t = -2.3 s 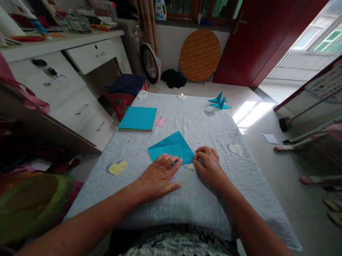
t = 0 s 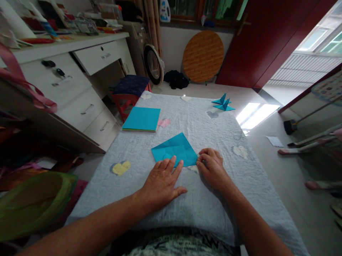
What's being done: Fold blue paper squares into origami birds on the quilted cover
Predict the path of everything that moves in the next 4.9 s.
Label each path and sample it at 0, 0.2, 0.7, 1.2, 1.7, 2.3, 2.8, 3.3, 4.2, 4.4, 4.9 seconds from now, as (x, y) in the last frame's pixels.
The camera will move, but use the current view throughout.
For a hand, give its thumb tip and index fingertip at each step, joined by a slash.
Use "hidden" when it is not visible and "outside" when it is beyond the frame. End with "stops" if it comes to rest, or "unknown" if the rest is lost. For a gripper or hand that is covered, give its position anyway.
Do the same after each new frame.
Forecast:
left hand: (186, 190)/(182, 163) (186, 190)/(182, 163) (186, 193)/(188, 166) (187, 193)/(186, 166) (187, 197)/(190, 168) (188, 196)/(189, 167) (190, 196)/(189, 168) (188, 196)/(189, 167) (166, 197)/(164, 173) (165, 194)/(162, 173) (157, 166)/(158, 160)
right hand: (198, 162)/(198, 166) (198, 162)/(198, 166) (198, 161)/(198, 166) (203, 163)/(201, 163) (201, 162)/(200, 165) (193, 184)/(187, 170) (188, 191)/(187, 167) (204, 178)/(204, 158) (171, 188)/(173, 165) (181, 186)/(181, 166) (205, 169)/(202, 161)

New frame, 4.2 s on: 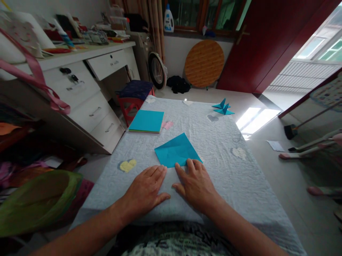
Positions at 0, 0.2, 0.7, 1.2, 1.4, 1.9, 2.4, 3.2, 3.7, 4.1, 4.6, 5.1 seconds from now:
left hand: (169, 194)/(167, 171) (168, 191)/(165, 171) (161, 164)/(162, 159) (167, 149)/(172, 137) (166, 146)/(170, 136) (166, 143)/(169, 142) (165, 142)/(167, 137) (166, 153)/(174, 147) (168, 163)/(173, 157) (168, 162)/(169, 163) (163, 163)/(163, 165) (161, 159)/(161, 161)
right hand: (173, 186)/(176, 165) (183, 183)/(184, 165) (205, 168)/(203, 161) (190, 163)/(184, 163) (196, 161)/(189, 163) (193, 165)/(186, 163) (195, 164)/(187, 163) (191, 171)/(185, 172) (192, 172)/(185, 168) (186, 169)/(184, 171) (188, 158)/(189, 163) (188, 156)/(189, 159)

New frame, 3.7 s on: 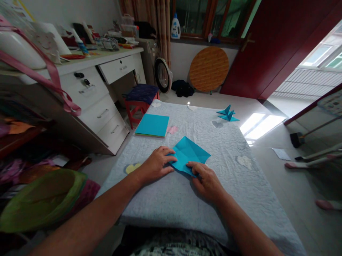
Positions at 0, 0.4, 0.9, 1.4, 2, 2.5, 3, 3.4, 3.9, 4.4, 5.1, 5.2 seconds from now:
left hand: (172, 169)/(177, 163) (173, 167)/(173, 168) (167, 168)/(167, 170) (166, 164)/(165, 166) (181, 197)/(184, 176) (182, 198)/(181, 175) (180, 195)/(181, 174) (180, 196)/(181, 174) (180, 196)/(180, 174) (187, 194)/(183, 169) stops
right hand: (197, 179)/(190, 174) (191, 176)/(188, 178) (192, 164)/(194, 169) (193, 163)/(194, 166) (192, 163)/(192, 166) (193, 163)/(194, 165) (193, 161)/(194, 165) (193, 161)/(194, 165) (194, 162)/(194, 164) (196, 163)/(197, 158) stops

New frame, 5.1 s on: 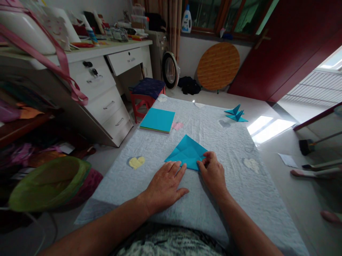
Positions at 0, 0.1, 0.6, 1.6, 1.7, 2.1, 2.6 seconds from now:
left hand: (188, 190)/(186, 166) (188, 191)/(186, 167) (188, 191)/(186, 167) (188, 189)/(186, 168) (188, 189)/(186, 168) (189, 189)/(185, 167) (174, 182)/(172, 165)
right hand: (201, 161)/(203, 157) (201, 161)/(203, 157) (201, 162)/(204, 156) (189, 177)/(184, 173) (188, 177)/(183, 171) (187, 177)/(185, 166) (185, 178)/(183, 167)

